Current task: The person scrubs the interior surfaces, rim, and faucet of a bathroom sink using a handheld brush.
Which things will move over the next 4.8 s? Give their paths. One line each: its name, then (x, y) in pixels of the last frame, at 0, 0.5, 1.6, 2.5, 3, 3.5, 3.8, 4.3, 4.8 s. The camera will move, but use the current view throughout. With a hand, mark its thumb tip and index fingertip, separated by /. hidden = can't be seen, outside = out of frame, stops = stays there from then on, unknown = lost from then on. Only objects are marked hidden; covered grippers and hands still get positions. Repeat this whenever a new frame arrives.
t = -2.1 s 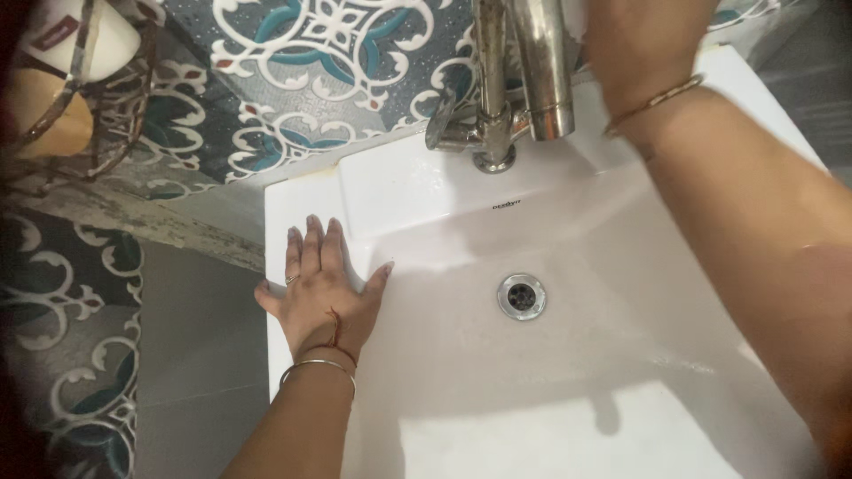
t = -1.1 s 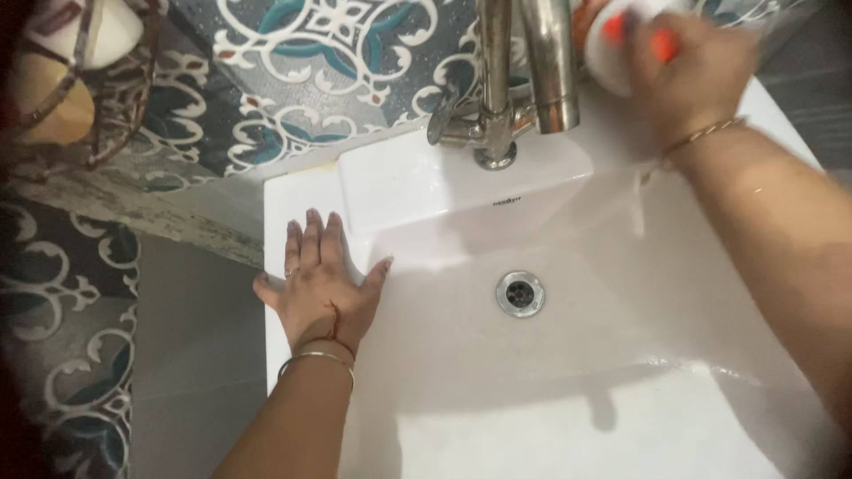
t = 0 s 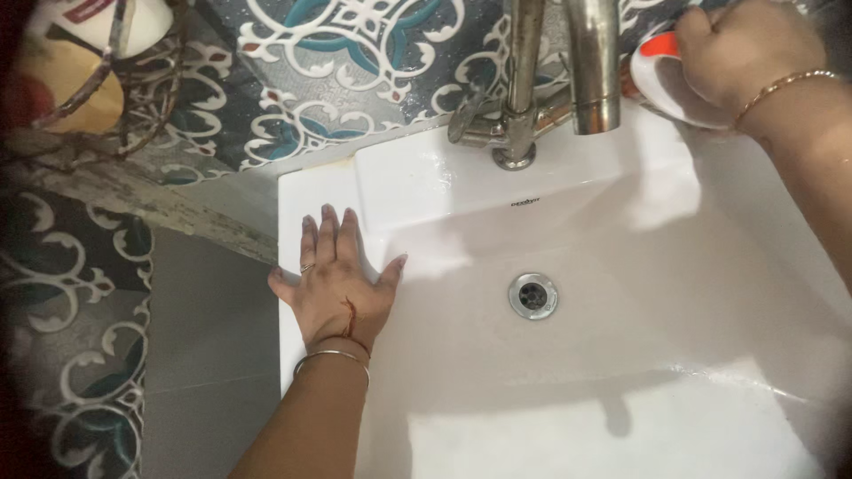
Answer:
white and orange scrub brush: (682, 80) (723, 84) (682, 88) (690, 87) (737, 66) (699, 78) (718, 113) (749, 131) (800, 217)
right hand: (691, 18)/(698, 60) (719, 31)/(741, 79) (677, 51)/(707, 83) (672, 59)/(701, 90) (724, 29)/(743, 69) (683, 60)/(716, 107) (694, 78)/(711, 110) (727, 61)/(744, 104) (762, 164)/(786, 193)

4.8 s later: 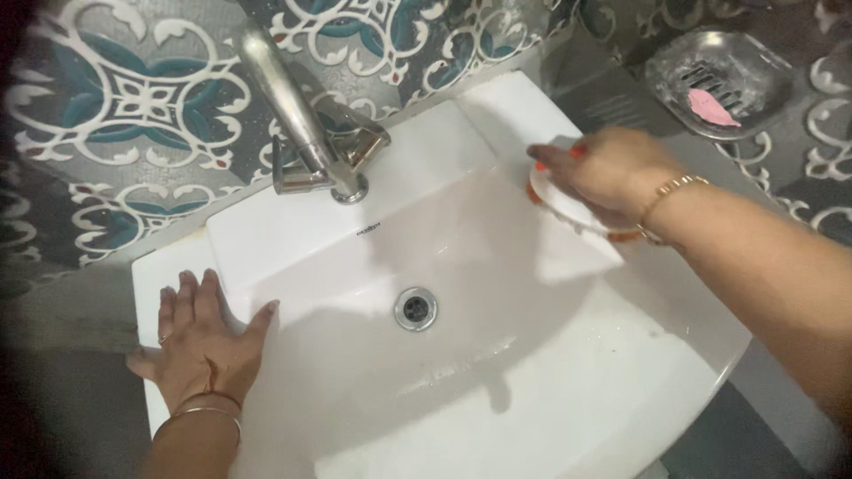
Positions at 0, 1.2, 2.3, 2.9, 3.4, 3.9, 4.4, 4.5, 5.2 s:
white and orange scrub brush: (580, 190) (532, 156) (519, 136) (587, 231) (538, 162) (519, 139) (607, 236) (584, 215) (518, 139)
right hand: (535, 157)/(571, 173) (487, 116)/(528, 126) (482, 103)/(520, 124) (539, 204)/(571, 217) (496, 126)/(533, 137) (468, 106)/(500, 111) (557, 209)/(595, 216) (547, 185)/(571, 198) (469, 112)/(498, 116)

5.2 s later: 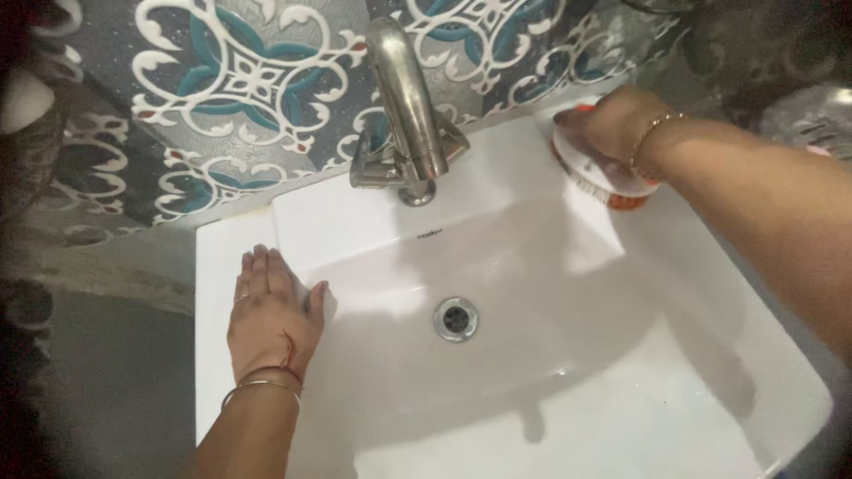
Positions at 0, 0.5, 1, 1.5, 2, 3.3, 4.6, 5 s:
white and orange scrub brush: (603, 160) (672, 249) (592, 135) (656, 228) (642, 201) (643, 182) (621, 182) (592, 132)
right hand: (559, 125)/(584, 134) (634, 215)/(653, 223) (563, 79)/(559, 93) (613, 180)/(621, 211) (608, 156)/(641, 170) (603, 140)/(645, 159) (586, 142)/(626, 163) (571, 99)/(599, 82)

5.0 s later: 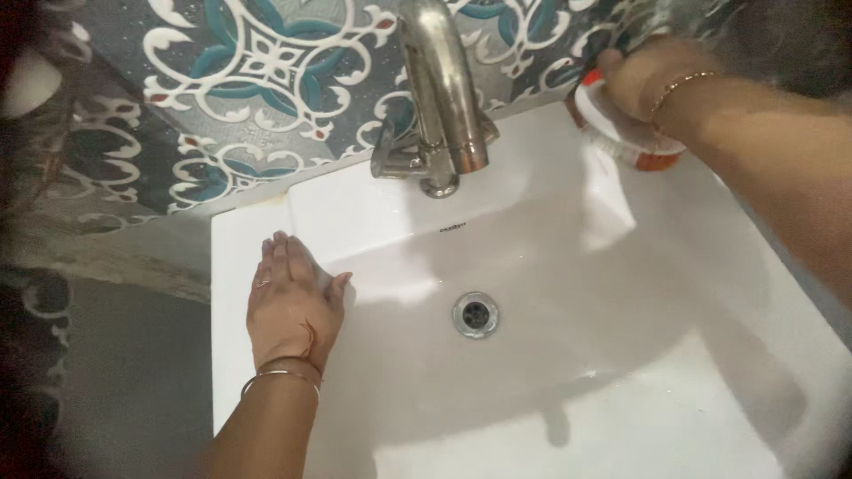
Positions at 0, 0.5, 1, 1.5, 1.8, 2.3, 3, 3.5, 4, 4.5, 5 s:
white and orange scrub brush: (626, 120) (713, 302) (587, 225) (651, 379) (568, 270) (462, 215) (409, 246) (387, 240) (362, 180) (361, 176) (321, 163)
left hand: (345, 278)/(291, 240) (344, 275)/(290, 239) (348, 277)/(293, 240) (347, 277)/(292, 238) (351, 277)/(296, 237) (355, 277)/(301, 234) (394, 217)/(375, 233) (375, 203)/(352, 226) (344, 120)/(348, 159) (349, 134)/(351, 170) (341, 155)/(320, 149)
right hand: (604, 84)/(635, 66) (661, 292)/(701, 283) (554, 233)/(580, 228) (619, 398)/(634, 388) (537, 287)/(557, 259) (422, 233)/(447, 213) (463, 211)/(472, 206) (500, 247)/(487, 161) (505, 255)/(504, 176) (502, 255)/(497, 176) (505, 252)/(506, 177)

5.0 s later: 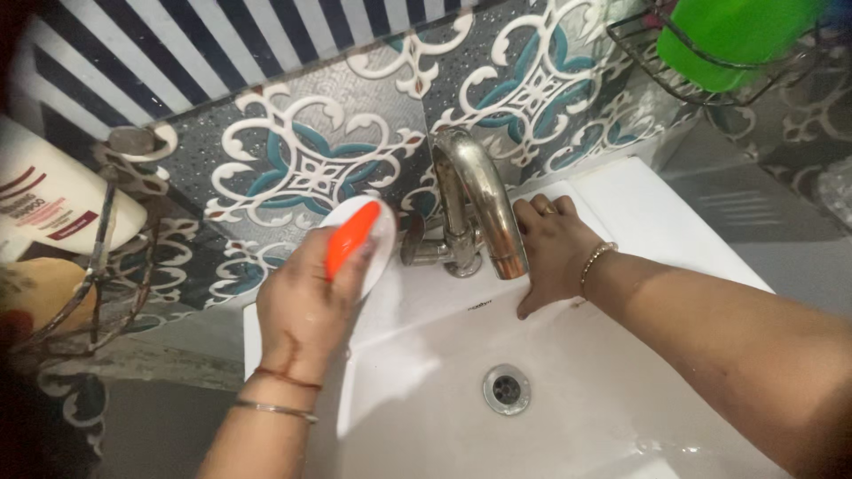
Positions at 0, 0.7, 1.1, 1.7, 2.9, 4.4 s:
white and orange scrub brush: (354, 253) (371, 164) (410, 171) (422, 201) (465, 258) (472, 270)
left hand: (374, 246)/(352, 238) (379, 133)/(361, 189) (357, 102)/(378, 175) (390, 186)/(407, 204) (521, 267)/(487, 246) (515, 273)/(479, 261)
right hand: (529, 318)/(523, 242) (525, 318)/(504, 230) (527, 319)/(519, 250) (526, 316)/(512, 236) (518, 306)/(508, 244) (522, 314)/(510, 246)

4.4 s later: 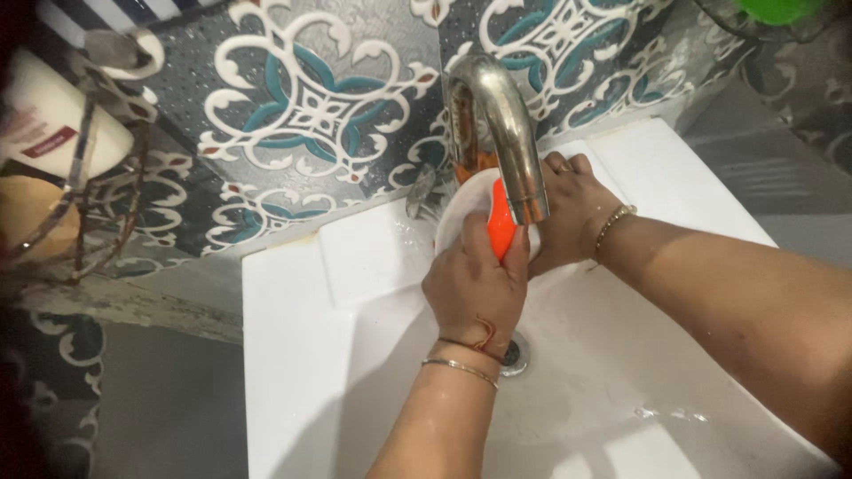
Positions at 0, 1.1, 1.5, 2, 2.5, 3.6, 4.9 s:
white and orange scrub brush: (479, 224) (471, 214) (469, 205) (470, 195) (470, 188) (462, 189) (395, 228)
left hand: (524, 228)/(488, 215) (519, 222)/(484, 208) (514, 216)/(477, 196) (516, 209)/(479, 191) (518, 200)/(478, 183) (517, 197)/(479, 204) (348, 186)/(388, 219)

